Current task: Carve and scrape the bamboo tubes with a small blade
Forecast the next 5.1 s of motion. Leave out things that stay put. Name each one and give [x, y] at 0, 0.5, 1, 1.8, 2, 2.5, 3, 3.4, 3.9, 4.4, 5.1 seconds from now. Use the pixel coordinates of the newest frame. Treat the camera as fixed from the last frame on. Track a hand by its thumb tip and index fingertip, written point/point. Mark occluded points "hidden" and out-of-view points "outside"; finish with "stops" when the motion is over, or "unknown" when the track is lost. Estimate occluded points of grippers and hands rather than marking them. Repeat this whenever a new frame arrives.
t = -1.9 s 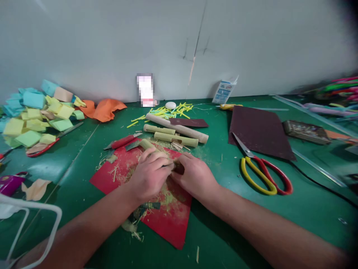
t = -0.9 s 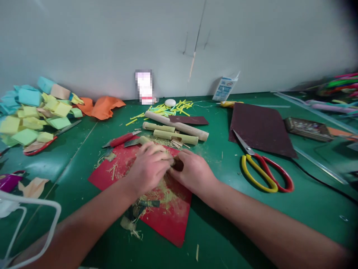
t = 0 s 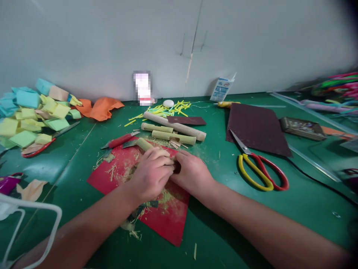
bamboo tube with a rectangular slot: [158, 154] [165, 159] [158, 155] [163, 159] [159, 155] [161, 157] [163, 160] [160, 156] [162, 158] [161, 159] [158, 151]
small scraping blade: [169, 164] hidden hidden hidden hidden hidden hidden hidden hidden hidden [135, 138]
left hand: [168, 163]/[174, 164] [162, 158]/[168, 157] [154, 150]/[159, 150] [156, 155]/[161, 151] [149, 148]/[153, 146] [154, 152]/[158, 150] [152, 152]/[157, 150] [151, 151]/[156, 150] [151, 151]/[156, 150] [150, 151]/[154, 150] [134, 135]/[136, 135]
right hand: [171, 168]/[177, 168] [170, 168]/[177, 168] [170, 169]/[177, 168] [170, 167]/[176, 167] [173, 166]/[178, 165] [172, 166]/[177, 166] [172, 167]/[178, 166] [173, 167]/[178, 166] [172, 167]/[177, 166] [172, 167]/[176, 166] [172, 164]/[176, 160]

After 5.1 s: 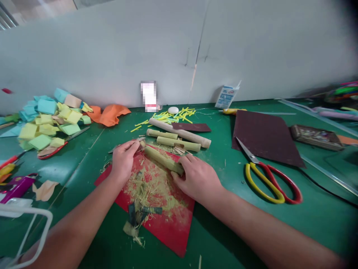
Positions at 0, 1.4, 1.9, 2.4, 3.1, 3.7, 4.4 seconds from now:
left hand: [140, 142]/[141, 142] [154, 154]/[159, 153] stops

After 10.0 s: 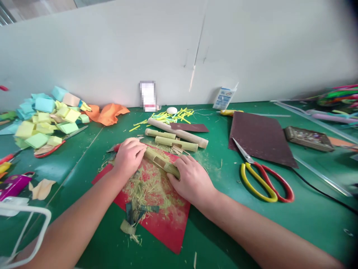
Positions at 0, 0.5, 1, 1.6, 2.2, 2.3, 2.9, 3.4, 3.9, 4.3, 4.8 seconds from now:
left hand: [149, 151]/[152, 151] [148, 150]/[152, 149] [154, 154]/[159, 154] [152, 154]/[157, 154] [153, 155]/[158, 154] [152, 155]/[157, 154] [143, 142]/[145, 142] [148, 149]/[152, 147] [151, 153]/[153, 151] [155, 154]/[157, 154] [155, 153]/[157, 156]

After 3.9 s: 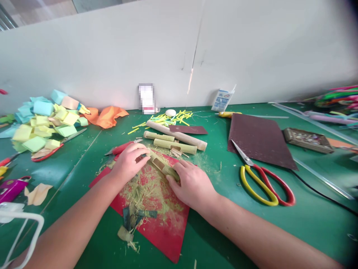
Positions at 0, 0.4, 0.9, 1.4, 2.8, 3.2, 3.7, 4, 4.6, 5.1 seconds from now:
left hand: [149, 156]/[150, 153] [153, 157]/[155, 157] [153, 156]/[155, 158] [153, 155]/[155, 160] [166, 169]/[167, 172] [164, 168]/[167, 171] [165, 171]/[169, 171] [166, 172]/[169, 173] stops
right hand: [170, 175]/[175, 175] [170, 175]/[175, 175] [170, 176]/[174, 175] [169, 175]/[174, 175] [173, 179]/[178, 180] stops

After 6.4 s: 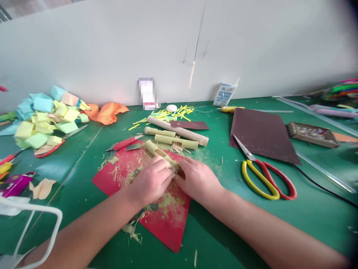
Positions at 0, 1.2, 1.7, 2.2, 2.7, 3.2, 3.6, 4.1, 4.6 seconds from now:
left hand: [172, 170]/[175, 169] [170, 167]/[171, 169] [170, 168]/[170, 173] [170, 167]/[171, 169] [170, 165]/[170, 169] [172, 172]/[175, 172] [152, 147]/[154, 148] [155, 151]/[157, 154] [155, 150]/[157, 153]

